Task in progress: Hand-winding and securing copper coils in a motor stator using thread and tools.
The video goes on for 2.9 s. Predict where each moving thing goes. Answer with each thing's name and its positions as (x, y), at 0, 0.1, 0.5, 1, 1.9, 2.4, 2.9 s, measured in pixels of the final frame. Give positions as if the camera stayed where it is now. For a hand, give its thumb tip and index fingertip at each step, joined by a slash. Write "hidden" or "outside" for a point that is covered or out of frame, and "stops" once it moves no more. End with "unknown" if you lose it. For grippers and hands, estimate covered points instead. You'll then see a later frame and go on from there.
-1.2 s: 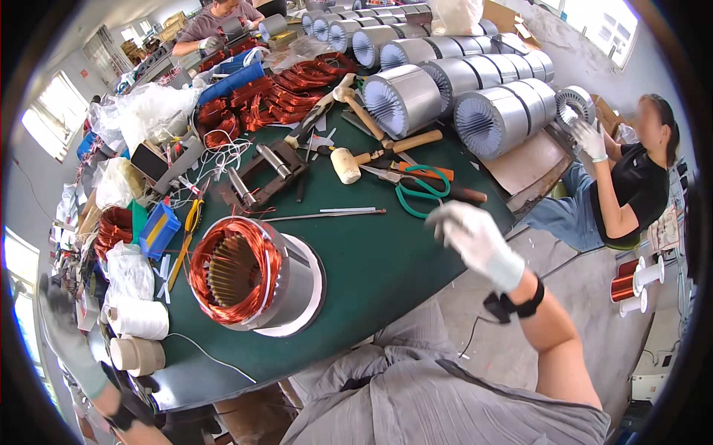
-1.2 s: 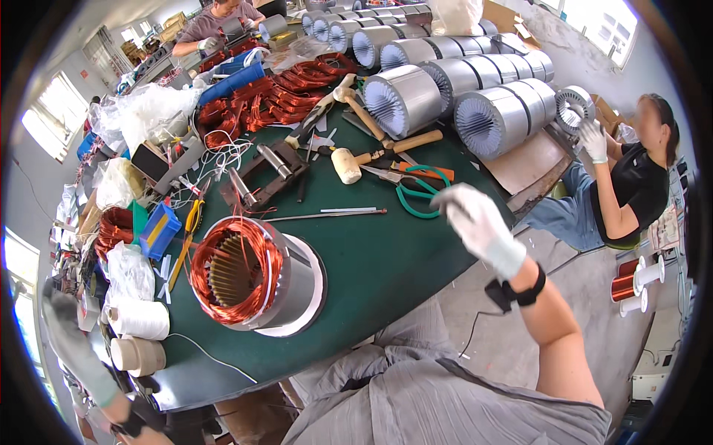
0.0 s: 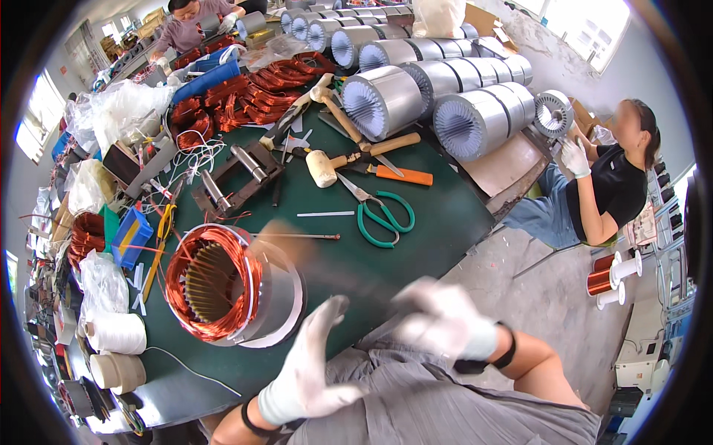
black-taped wooden shaping stick: (340, 276) (281, 342) (301, 373) (159, 203) (200, 199) (186, 191) (171, 179)
wooden mallet with black-taped handle: (354, 157) (354, 157) (352, 156) (355, 172) (414, 254) (308, 277) (365, 229)
left hand: (353, 370)/(335, 313) (340, 361)/(335, 315) (301, 391)/(303, 365) (150, 265)/(217, 180) (232, 234)/(240, 186) (215, 205)/(223, 175) (192, 177)/(200, 167)
right hand: (406, 321)/(400, 302) (361, 356)/(353, 341) (395, 157)/(396, 144) (393, 201)/(397, 191) (383, 294)/(369, 297) (323, 314)/(311, 316) (342, 270)/(325, 275)

